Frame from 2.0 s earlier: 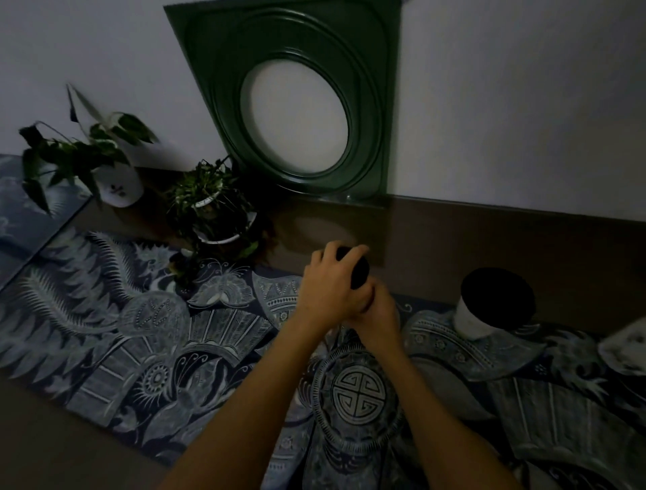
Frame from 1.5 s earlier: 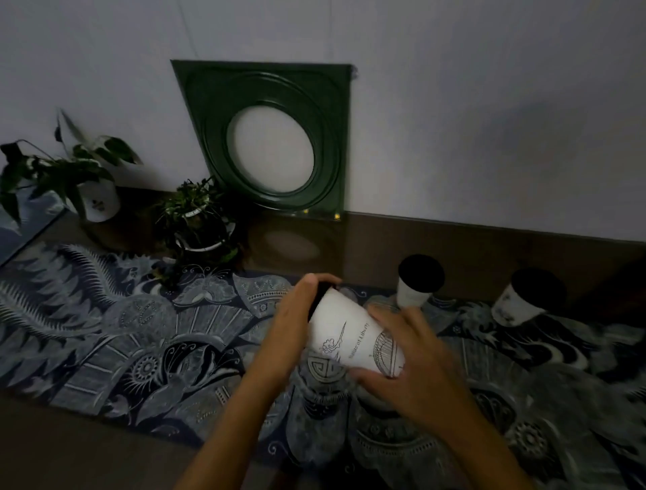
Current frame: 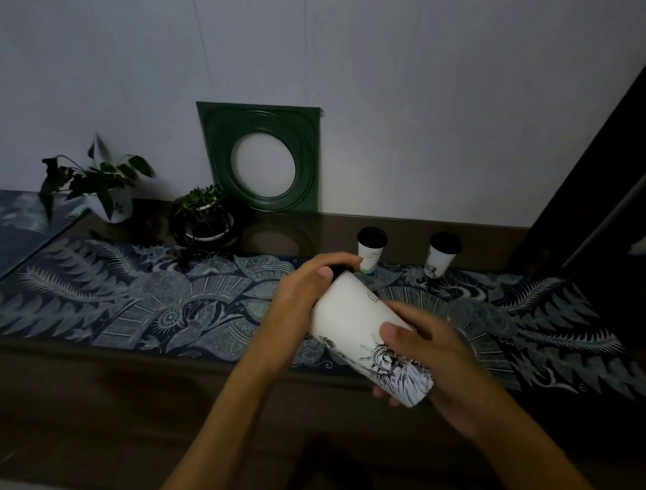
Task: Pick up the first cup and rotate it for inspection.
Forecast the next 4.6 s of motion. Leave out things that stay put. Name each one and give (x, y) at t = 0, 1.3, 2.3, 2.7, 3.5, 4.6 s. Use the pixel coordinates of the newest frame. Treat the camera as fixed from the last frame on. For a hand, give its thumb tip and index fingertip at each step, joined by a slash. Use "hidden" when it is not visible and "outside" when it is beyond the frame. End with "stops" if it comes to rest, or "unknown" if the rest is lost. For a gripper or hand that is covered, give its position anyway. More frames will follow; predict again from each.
white printed paper cup with black lid: (366, 334) (346, 358) (321, 352) (330, 354) (333, 347) (323, 350)
left hand: (326, 266)/(360, 264) (302, 278)/(333, 274) (293, 272)/(322, 276) (288, 276)/(317, 273) (297, 267)/(323, 273) (272, 269)/(309, 267)
right hand: (370, 338)/(368, 300) (362, 361)/(349, 314) (303, 409)/(321, 302) (344, 351)/(339, 313) (326, 418)/(330, 307) (342, 350)/(323, 318)

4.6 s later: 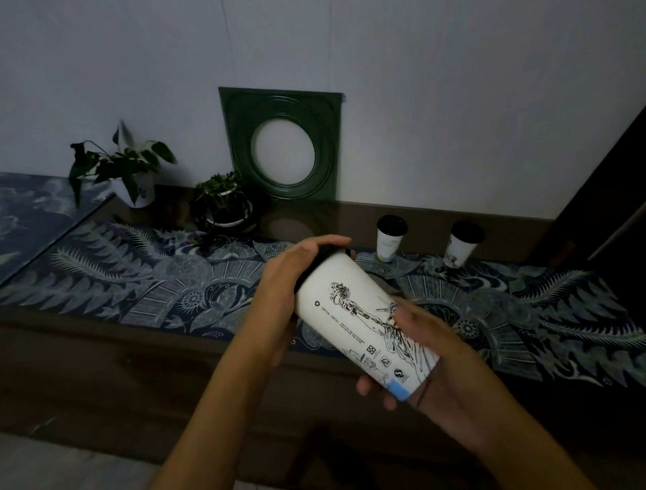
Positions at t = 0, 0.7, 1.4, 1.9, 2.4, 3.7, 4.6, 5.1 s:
white printed paper cup with black lid: (361, 322) (377, 325) (386, 328) (390, 333) (391, 329) (370, 320) (407, 260) (422, 268)
left hand: (310, 245)/(344, 244) (324, 246)/(359, 245) (337, 246)/(364, 246) (339, 247)/(374, 245) (348, 249)/(376, 253) (325, 245)/(355, 241) (349, 247)/(398, 249) (382, 260)/(439, 285)
right hand: (386, 320)/(360, 292) (408, 316)/(377, 308) (410, 329)/(387, 313) (420, 334)/(398, 303) (398, 377)/(402, 288) (371, 362)/(380, 281) (400, 236)/(426, 178) (433, 238)/(413, 160)

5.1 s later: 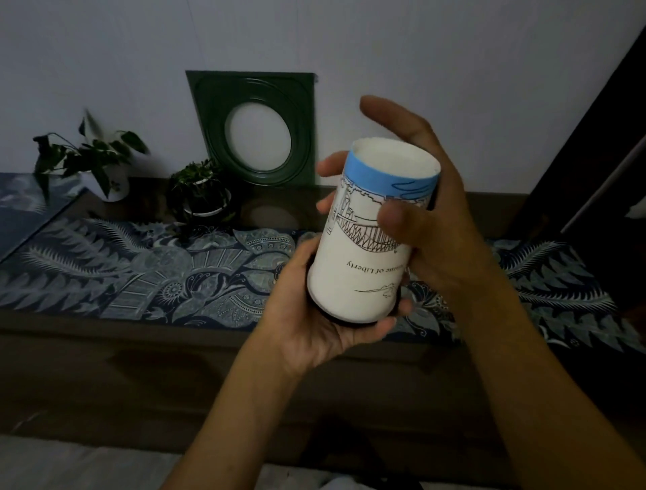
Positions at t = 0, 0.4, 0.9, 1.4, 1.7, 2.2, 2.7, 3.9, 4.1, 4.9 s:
white printed paper cup with black lid: (371, 234) (368, 229) (378, 226) (370, 244) (375, 232) (378, 225) (362, 247) (354, 228) (354, 234) (367, 223)
left hand: (337, 230)/(394, 253) (299, 233)/(341, 225) (308, 232)/(348, 231) (305, 242)/(383, 259) (299, 241)/(328, 235) (296, 231)/(344, 233) (301, 242)/(375, 264) (294, 236)/(360, 246) (298, 234)/(370, 249) (299, 240)/(340, 234)
right hand: (363, 197)/(358, 128) (362, 179)/(396, 154) (365, 183)/(404, 150) (372, 207)/(377, 149) (376, 187)/(409, 155) (365, 192)/(409, 145) (353, 217)/(366, 147) (337, 203)/(366, 132) (337, 207)/(359, 136) (352, 202)/(388, 143)

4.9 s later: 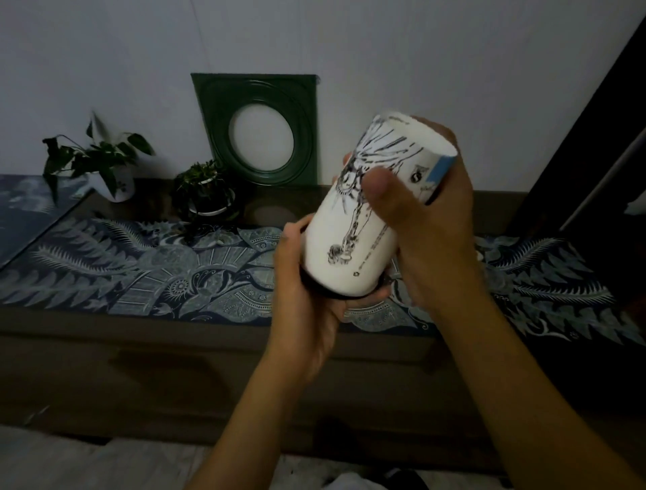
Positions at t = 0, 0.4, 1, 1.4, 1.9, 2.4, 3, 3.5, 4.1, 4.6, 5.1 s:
white printed paper cup with black lid: (371, 206) (380, 217) (381, 215) (382, 207) (363, 226) (349, 228) (335, 237) (317, 249) (293, 266) (305, 295) (314, 329)
left hand: (308, 223)/(345, 221) (316, 231)/(376, 236) (309, 226)/(364, 230) (310, 222)/(344, 217) (313, 222)/(377, 251) (293, 212)/(319, 223) (287, 222)/(298, 219) (282, 235)/(283, 211) (300, 259)/(282, 236) (280, 294)/(282, 274) (293, 329)/(302, 323)
right hand: (359, 180)/(390, 131) (384, 183)/(392, 130) (377, 188)/(397, 130) (370, 177)/(404, 132) (365, 186)/(376, 137) (368, 205)/(388, 146) (367, 208)/(368, 189) (354, 219)/(346, 221) (317, 254)/(311, 244) (320, 276)/(314, 266) (334, 317)/(323, 315)

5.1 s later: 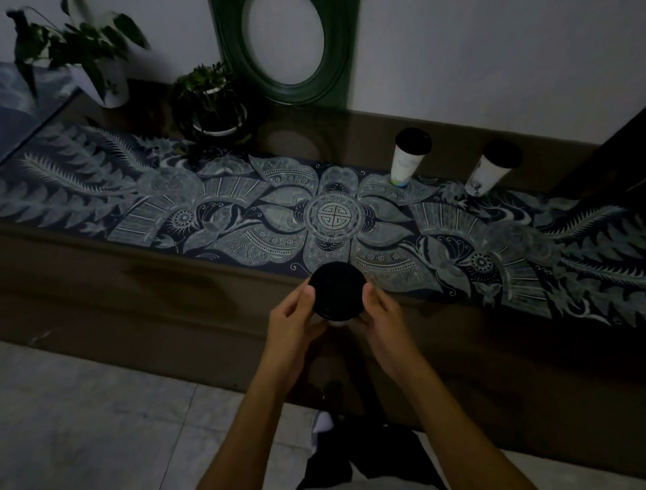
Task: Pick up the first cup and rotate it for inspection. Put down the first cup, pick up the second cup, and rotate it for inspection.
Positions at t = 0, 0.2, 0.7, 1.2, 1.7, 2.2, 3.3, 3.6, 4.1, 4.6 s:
white printed paper cup with black lid: (409, 157) (409, 157) (409, 157) (409, 157) (409, 157) (409, 157) (421, 128) (434, 147) (455, 219) (444, 233)
left hand: (311, 290)/(321, 282) (311, 296)/(318, 289) (314, 303)/(314, 297) (325, 252)/(303, 217) (400, 168)/(379, 121) (428, 147)/(417, 119) (407, 84)/(411, 88) (392, 85)/(417, 95) (392, 130)/(432, 134) (378, 141)/(436, 148)
right hand: (362, 283)/(347, 276) (355, 293)/(343, 287) (355, 299)/(340, 293) (379, 256)/(403, 224) (432, 177)/(470, 145) (408, 170)/(434, 158) (417, 165)/(427, 118) (436, 193)/(449, 110) (475, 246)/(452, 173) (444, 303)/(468, 186)

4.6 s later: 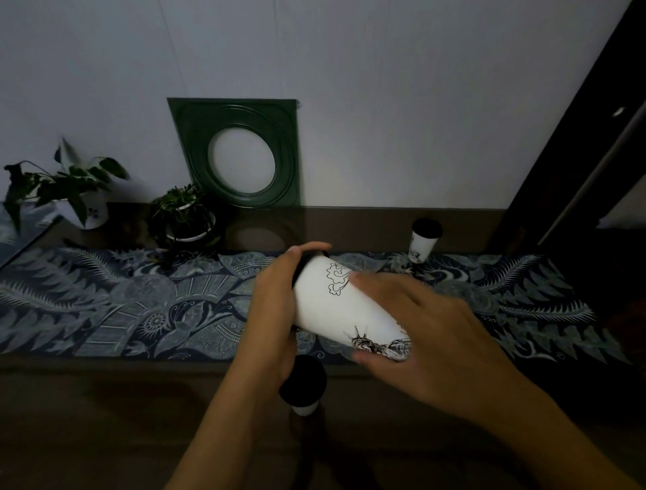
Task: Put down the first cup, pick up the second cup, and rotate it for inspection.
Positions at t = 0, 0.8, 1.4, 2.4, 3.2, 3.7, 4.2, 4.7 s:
white printed paper cup with black lid: (349, 308) (360, 306) (357, 299) (344, 289) (348, 286) (350, 285) (347, 290) (348, 294)
left hand: (298, 250)/(334, 251) (302, 238)/(336, 222) (295, 230)/(328, 220) (297, 222)/(326, 218) (289, 218)/(318, 209) (292, 226)/(323, 217) (294, 227)/(326, 221) (296, 226)/(328, 228)
right hand: (356, 361)/(355, 274) (373, 322)/(369, 265) (362, 321)/(361, 255) (343, 342)/(352, 249) (372, 291)/(358, 248) (348, 319)/(357, 248) (345, 351)/(357, 256) (346, 341)/(352, 257)

